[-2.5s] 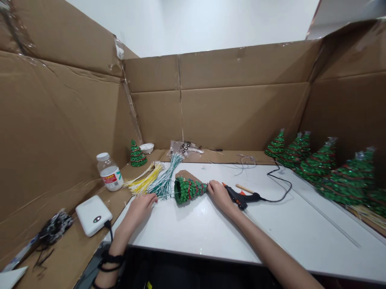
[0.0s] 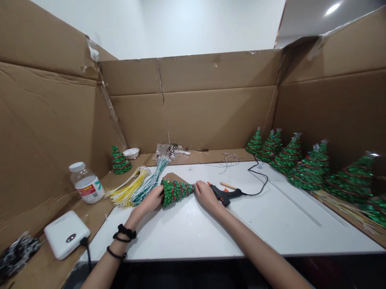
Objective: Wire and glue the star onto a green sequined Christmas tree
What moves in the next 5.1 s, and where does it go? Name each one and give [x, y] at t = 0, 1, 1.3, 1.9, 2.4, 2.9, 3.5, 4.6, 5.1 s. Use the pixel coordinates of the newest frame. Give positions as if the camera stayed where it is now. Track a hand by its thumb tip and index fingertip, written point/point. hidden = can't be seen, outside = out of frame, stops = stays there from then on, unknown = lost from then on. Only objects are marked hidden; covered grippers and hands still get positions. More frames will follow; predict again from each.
black hot glue gun: [225, 194] [225, 194] [225, 194] [215, 181] [206, 182] [204, 182] [205, 181] [207, 182] [215, 178]
left hand: [167, 194]/[173, 194] [170, 178]/[162, 193] unknown
right hand: [196, 185]/[195, 191] [199, 184]/[199, 189] [202, 183]/[200, 186] [223, 189]/[220, 186] [207, 187]/[215, 191] [206, 186]/[215, 191] [207, 185]/[216, 191] [206, 185]/[216, 191] [216, 183]/[220, 185]

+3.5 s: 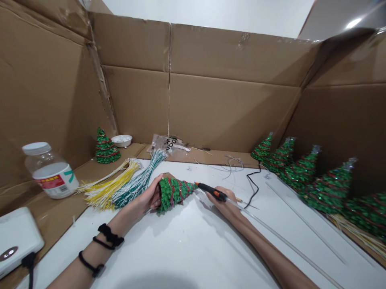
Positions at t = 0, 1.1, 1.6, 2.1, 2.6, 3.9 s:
green sequined Christmas tree: [174, 193] [174, 192] [174, 193] [174, 198] [175, 203] [170, 199]
black hot glue gun: [212, 191] [213, 191] [221, 186] [230, 196] stops
left hand: [164, 173]/[154, 199] [164, 174]/[157, 197] [164, 176]/[158, 194] [165, 184]/[157, 199] [168, 190]/[165, 205] [162, 200]/[161, 206]
right hand: [208, 192]/[218, 200] [208, 191]/[218, 200] [218, 190]/[222, 192] [204, 193]/[203, 194] [203, 194]/[204, 200] [197, 196]/[200, 205]

